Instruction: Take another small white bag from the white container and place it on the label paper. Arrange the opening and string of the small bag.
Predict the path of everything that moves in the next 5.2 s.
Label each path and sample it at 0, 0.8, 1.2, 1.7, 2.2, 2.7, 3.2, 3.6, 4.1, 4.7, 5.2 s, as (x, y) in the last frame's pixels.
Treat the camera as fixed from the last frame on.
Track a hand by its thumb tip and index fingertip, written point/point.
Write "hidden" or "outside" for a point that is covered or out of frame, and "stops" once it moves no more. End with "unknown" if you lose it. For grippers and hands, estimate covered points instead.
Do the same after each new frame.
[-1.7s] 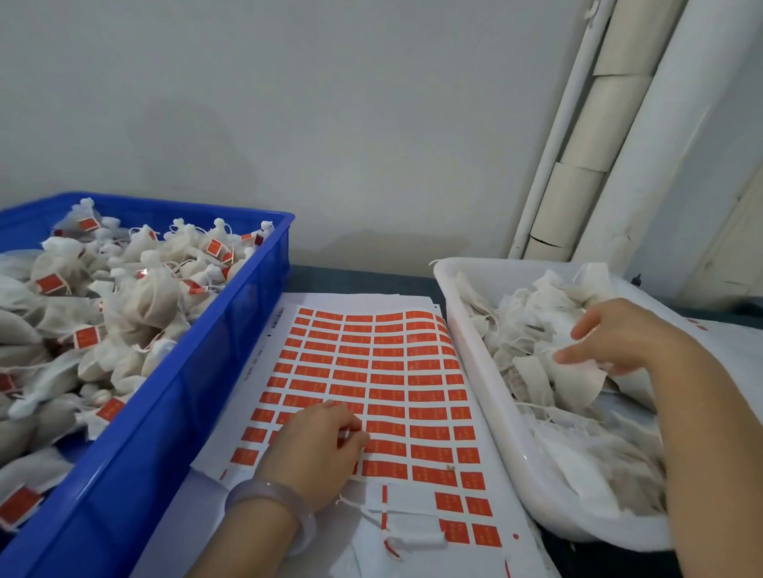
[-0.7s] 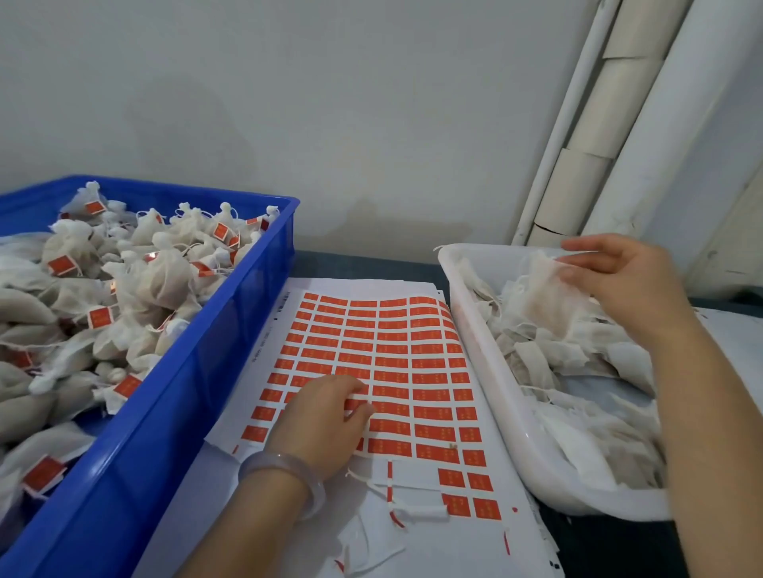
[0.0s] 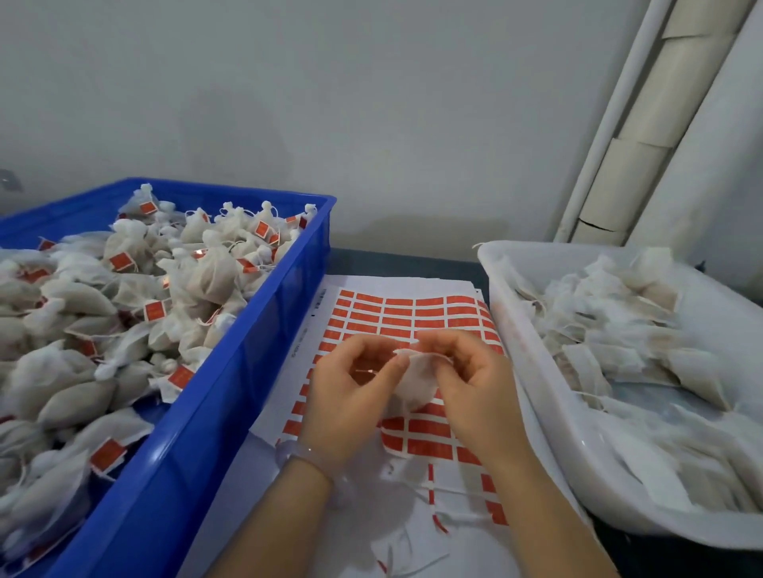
small white drawstring bag: (416, 380) (420, 392) (420, 394) (418, 396) (413, 414) (412, 424) (418, 417) (419, 406) (421, 410) (411, 409) (421, 434)
left hand: (409, 360)/(405, 344) (409, 362)/(406, 347) (402, 359)/(398, 342) (408, 370)/(377, 370) (421, 380)/(424, 342) (433, 385)/(438, 373) (420, 368)/(426, 373) (420, 390)/(434, 379) (408, 374)/(414, 360) (399, 362)/(412, 373) (426, 381)/(429, 392)
right hand: (424, 347)/(414, 341) (408, 364)/(405, 341) (398, 372)/(397, 340) (418, 355)/(421, 343) (428, 355)/(423, 354) (462, 351)/(434, 359) (462, 362)/(439, 360) (422, 383)/(402, 393) (421, 378)/(421, 364) (422, 377)/(415, 366) (431, 378)/(414, 367)

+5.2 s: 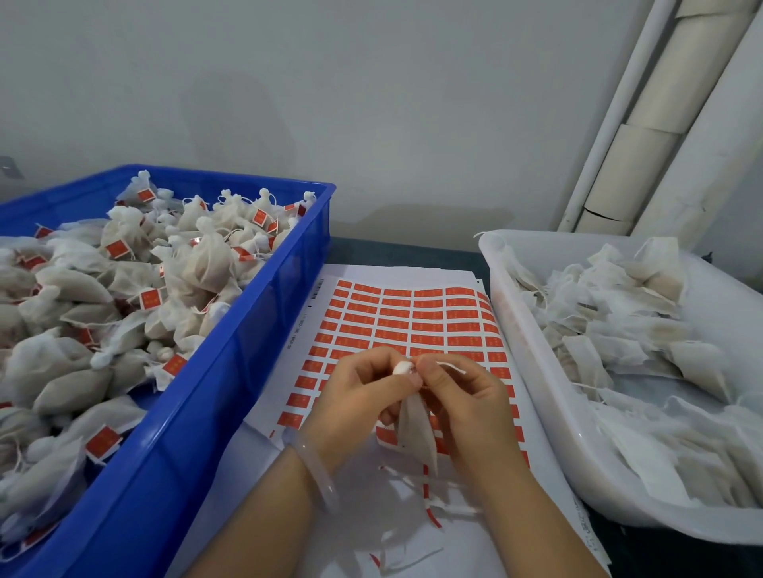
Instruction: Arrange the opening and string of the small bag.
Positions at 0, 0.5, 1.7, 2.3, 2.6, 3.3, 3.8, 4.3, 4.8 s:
small white drawstring bag: (416, 423) (418, 417) (413, 427) (408, 427) (400, 421) (403, 420) (403, 424) (414, 425) (410, 423)
left hand: (423, 370)/(425, 381) (413, 368)/(424, 369) (424, 368)/(426, 368) (421, 375)/(431, 377) (407, 367)/(421, 368) (408, 360)/(413, 368) (410, 354)/(411, 347) (412, 357)/(419, 355) (410, 359)/(412, 347)
right hand: (427, 367)/(411, 356) (421, 369)/(403, 354) (419, 366)/(411, 371) (440, 358)/(410, 351) (407, 366)/(396, 361) (403, 366)/(407, 372) (408, 377)/(409, 379) (423, 365)/(416, 362) (424, 374)/(406, 368)

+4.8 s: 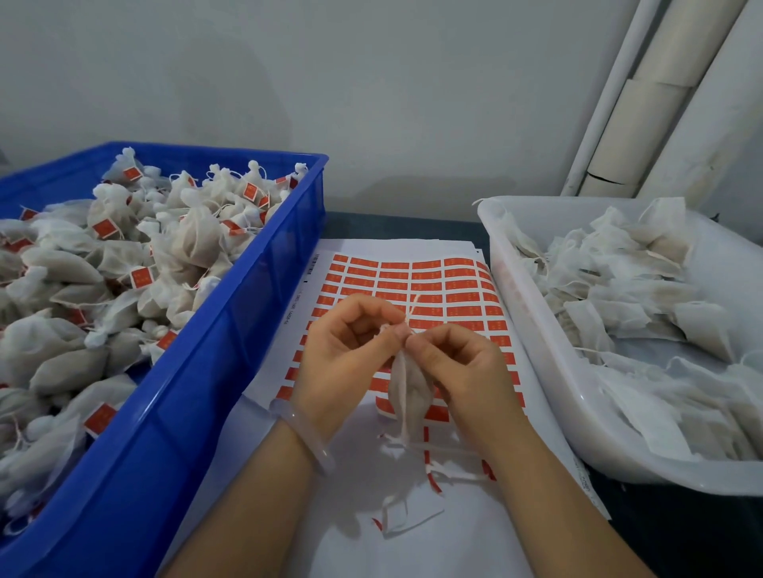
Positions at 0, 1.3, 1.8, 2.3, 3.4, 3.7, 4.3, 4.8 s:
small white drawstring bag: (408, 390) (408, 382) (413, 384) (421, 380) (417, 399) (408, 400) (402, 399) (399, 422)
left hand: (407, 326)/(409, 314) (394, 326)/(417, 334) (412, 340)/(421, 328) (414, 345)/(418, 327) (422, 344)/(422, 342) (411, 351)/(419, 357) (428, 342)/(423, 347) (421, 378)/(415, 387)
right hand: (421, 340)/(403, 336) (417, 333)/(418, 332) (412, 324)/(413, 329) (423, 328)/(417, 337) (432, 329)/(424, 342) (447, 312)/(439, 327) (451, 310)/(423, 307) (422, 332)/(430, 345)

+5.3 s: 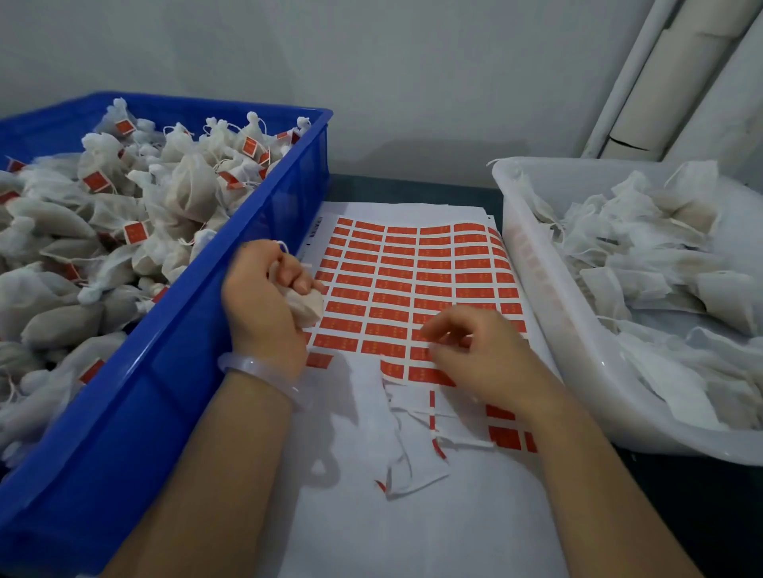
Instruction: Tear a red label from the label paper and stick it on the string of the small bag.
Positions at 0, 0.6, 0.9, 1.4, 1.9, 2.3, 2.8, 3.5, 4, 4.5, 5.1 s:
small white drawstring bag: (299, 306) (332, 328) (344, 359) (347, 354) (349, 356) (329, 346) (358, 361) (371, 364) (378, 345) (379, 350) (393, 364)
red label: hidden hidden hidden (399, 362) (407, 361) (399, 278) (437, 280) (464, 266) (441, 279) (465, 264) (417, 303)
left hand: (281, 240)/(287, 267) (358, 256)/(351, 265) (391, 316)/(385, 310) (395, 352)/(389, 338) (403, 348)/(404, 349) (379, 282)/(382, 288) (402, 280)/(402, 288) (404, 301)/(409, 292) (396, 278)/(404, 258) (386, 286)/(393, 277) (416, 313)/(430, 271)
right hand: (410, 344)/(413, 331) (414, 317)/(429, 306) (425, 309)/(436, 299) (427, 308)/(435, 298) (425, 310)/(434, 300) (479, 258)/(424, 287) (471, 271)/(453, 281) (474, 261)/(482, 257) (450, 277)/(454, 279) (470, 264)/(473, 268) (423, 296)/(434, 280)

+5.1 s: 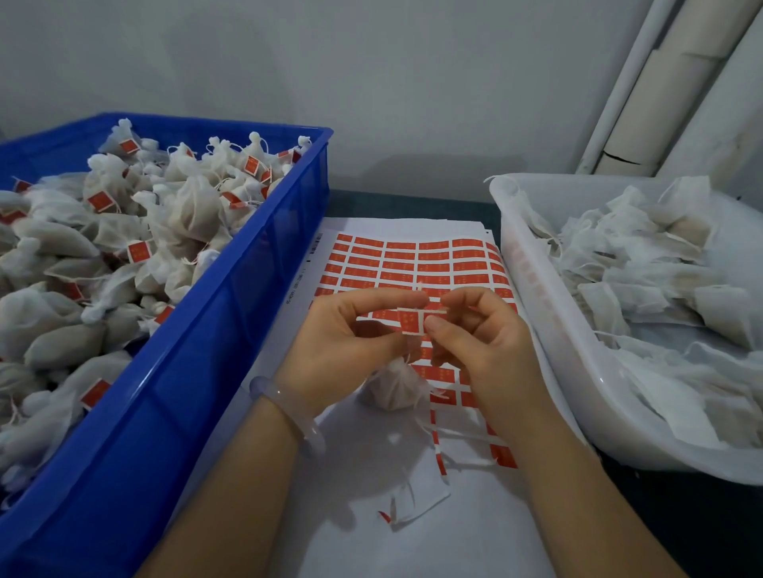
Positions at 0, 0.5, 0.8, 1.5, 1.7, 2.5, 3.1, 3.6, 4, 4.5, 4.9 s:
red label: (417, 322) (417, 322) (415, 326) (414, 324) (428, 315) (428, 305) (424, 305) (426, 307) (425, 307) (420, 308) (418, 318)
left hand: (416, 331)/(430, 291) (430, 340)/(442, 292) (429, 344)/(444, 296) (437, 343)/(445, 291) (423, 320)/(422, 275) (412, 312)/(418, 289) (411, 309)/(415, 286) (411, 311)/(417, 290) (411, 310)/(419, 291) (409, 305)/(414, 288) (417, 307)/(424, 307)
right hand: (423, 315)/(433, 299) (420, 317)/(435, 296) (418, 319)/(434, 297) (420, 319)/(439, 304) (422, 313)/(446, 295) (428, 314)/(441, 292) (425, 314)/(442, 293) (432, 312)/(453, 290) (433, 310)/(455, 288) (430, 312)/(430, 291) (426, 317)/(423, 308)

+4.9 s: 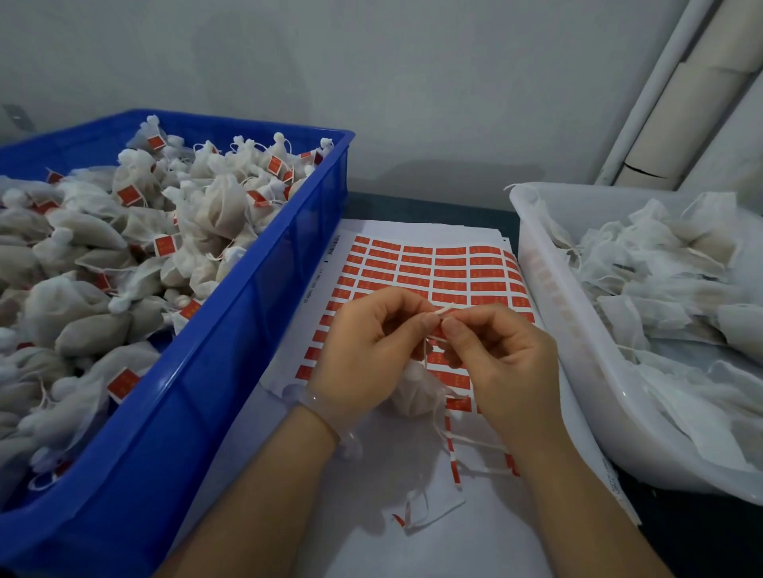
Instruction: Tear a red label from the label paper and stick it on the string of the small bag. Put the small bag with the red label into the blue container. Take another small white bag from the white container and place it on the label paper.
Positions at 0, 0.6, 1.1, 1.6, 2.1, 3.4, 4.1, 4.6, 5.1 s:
small white drawstring bag: (415, 390) (405, 361) (357, 258) (262, 190) stops
red label: (439, 323) (433, 309) (368, 192) (277, 188) stops
small white drawstring bag: (622, 322) (622, 322) (622, 322) (622, 322) (622, 322) (484, 263) (426, 331) (422, 339) (427, 341)
left hand: (439, 311)/(446, 313) (419, 288)/(423, 293) (309, 256)/(362, 269) (411, 301)/(415, 311) (423, 353)/(421, 329) (374, 253)/(408, 259) (402, 303)/(409, 290) (410, 303)/(409, 290) (402, 301)/(384, 293)
right hand: (449, 322)/(445, 313) (392, 354)/(397, 340) (357, 210)/(369, 193) (394, 160)/(404, 154) (606, 285)/(592, 280) (485, 185)/(453, 204) (436, 299)/(428, 299) (412, 312)/(411, 292) (407, 313)/(409, 309)

